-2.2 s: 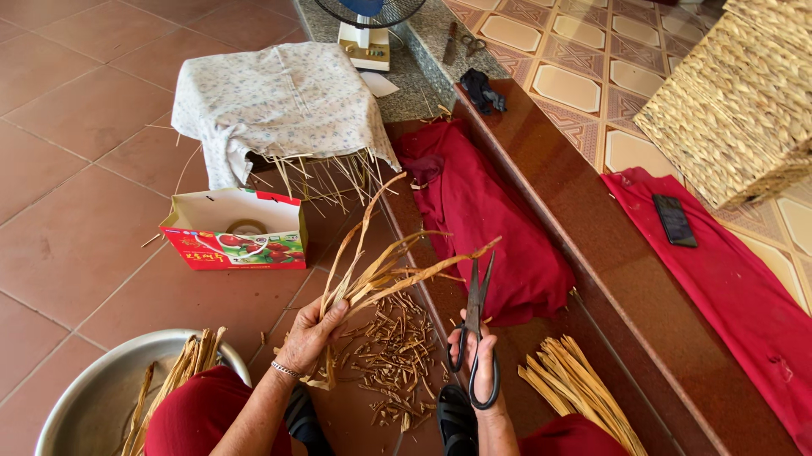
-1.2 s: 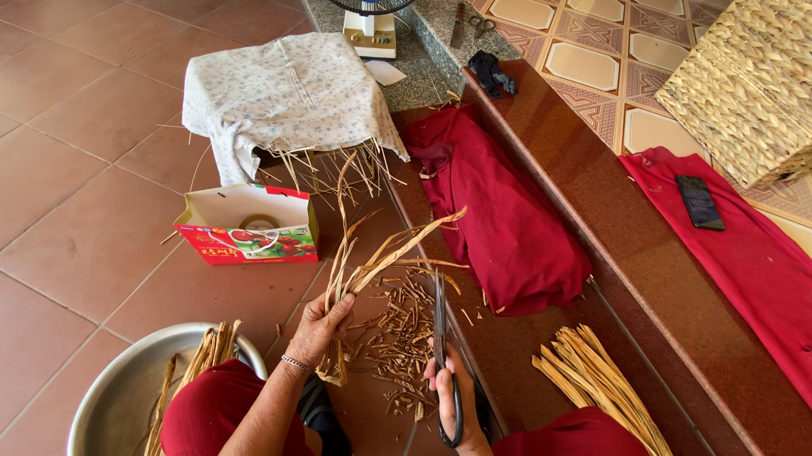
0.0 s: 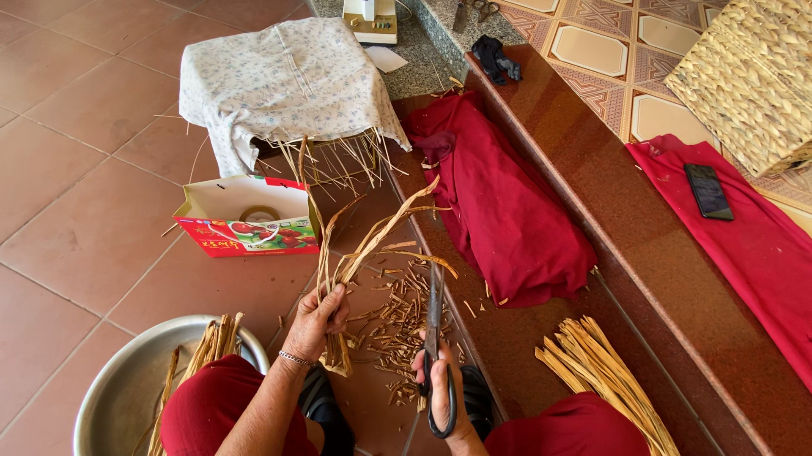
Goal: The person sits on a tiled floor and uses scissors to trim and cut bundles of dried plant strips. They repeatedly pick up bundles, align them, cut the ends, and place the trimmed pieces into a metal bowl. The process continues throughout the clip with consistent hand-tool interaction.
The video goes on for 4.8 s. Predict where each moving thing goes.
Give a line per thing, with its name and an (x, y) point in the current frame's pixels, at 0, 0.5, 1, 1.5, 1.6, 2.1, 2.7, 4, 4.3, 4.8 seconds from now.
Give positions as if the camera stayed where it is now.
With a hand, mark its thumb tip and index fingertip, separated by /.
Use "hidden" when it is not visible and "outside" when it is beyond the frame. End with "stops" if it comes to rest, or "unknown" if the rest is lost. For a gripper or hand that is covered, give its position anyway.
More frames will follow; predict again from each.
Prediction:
black-handled scissors: (433, 339) (460, 336) (454, 331) (478, 334) (478, 333) (443, 336) (454, 340) (430, 351) (440, 347) (444, 339)
small bundle of dried plant strips: (332, 285) (349, 292) (347, 297) (354, 304) (348, 301) (344, 295) (357, 315) (394, 310) (390, 307) (395, 327)
left hand: (339, 288)/(343, 299) (355, 299)/(360, 304) (352, 304)/(348, 319) (357, 311)/(371, 320) (353, 304)/(368, 314) (348, 300)/(363, 312) (365, 317)/(364, 335) (394, 317)/(392, 290) (389, 317)/(387, 291) (395, 332)/(399, 312)
right hand: (443, 358)/(423, 334) (469, 351)/(448, 324) (473, 346)/(445, 317) (488, 346)/(463, 324) (484, 346)/(463, 321) (432, 353)/(440, 328) (448, 352)/(450, 326) (424, 365)/(426, 345) (449, 356)/(428, 341) (459, 354)/(431, 335)

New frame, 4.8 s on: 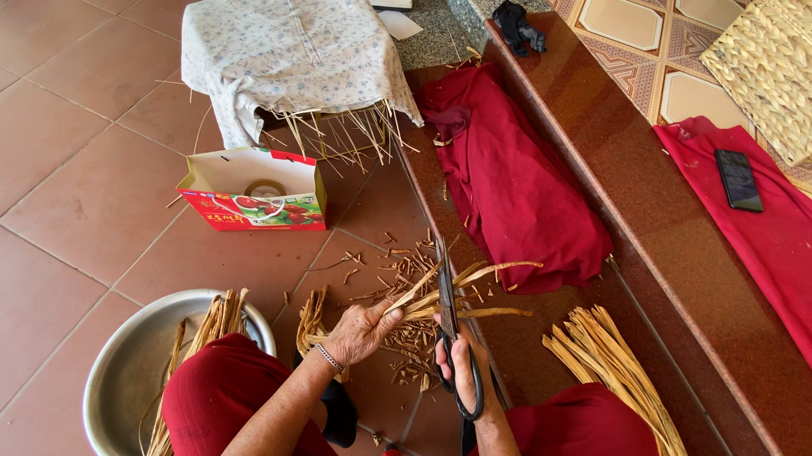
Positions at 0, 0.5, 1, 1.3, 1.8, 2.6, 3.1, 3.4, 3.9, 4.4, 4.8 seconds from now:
black-handled scissors: (449, 323) (471, 331) (475, 320) (483, 322) (505, 324) (504, 343) (459, 346) (442, 345) (441, 346) (459, 335) (471, 328)
small bundle of dried plant strips: (400, 308) (385, 300) (388, 306) (381, 306) (361, 290) (360, 294) (360, 293) (363, 294) (372, 300) (362, 297) (362, 303)
left hand: (400, 313)/(405, 293) (385, 302)/(395, 287) (388, 310)/(390, 297) (389, 318)/(389, 304) (365, 293)/(368, 306) (370, 303)/(372, 310) (374, 301)/(377, 300) (375, 303)/(380, 297) (381, 312)/(385, 298) (375, 306)/(379, 305) (372, 314)/(377, 312)
right hand: (464, 338)/(436, 318) (475, 350)/(457, 319) (479, 334)/(470, 304) (491, 333)/(469, 315) (519, 335)/(493, 312) (513, 368)/(487, 325) (477, 359)/(443, 333) (467, 351)/(427, 336) (466, 347)/(424, 340) (479, 344)/(438, 334) (498, 339)/(453, 317)

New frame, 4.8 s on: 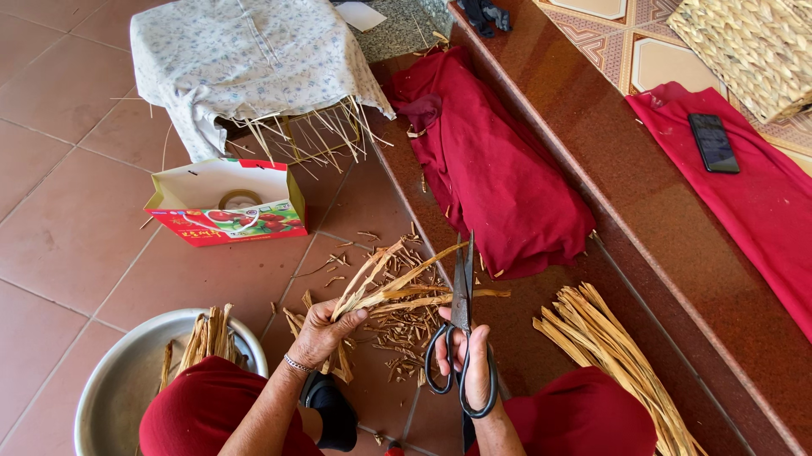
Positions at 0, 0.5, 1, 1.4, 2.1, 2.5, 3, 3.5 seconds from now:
black-handled scissors: (461, 319) (478, 317) (485, 300) (489, 298) (481, 295) stops
small bundle of dried plant strips: (351, 305) (347, 300) (330, 281) (331, 282) (398, 285) (486, 284) (632, 401) outside
left hand: (363, 315)/(368, 312) (359, 308)/(362, 312) (340, 287)/(344, 288) (331, 300)/(341, 269) (378, 320)/(382, 274) (379, 308)/(379, 283) (494, 308)/(519, 291) (453, 294)/(463, 278)
right hand: (488, 328)/(444, 309) (494, 323)/(461, 311) (468, 305)/(493, 289) (486, 319)/(500, 285) (379, 300)/(382, 288) (523, 285)/(519, 275) outside outside

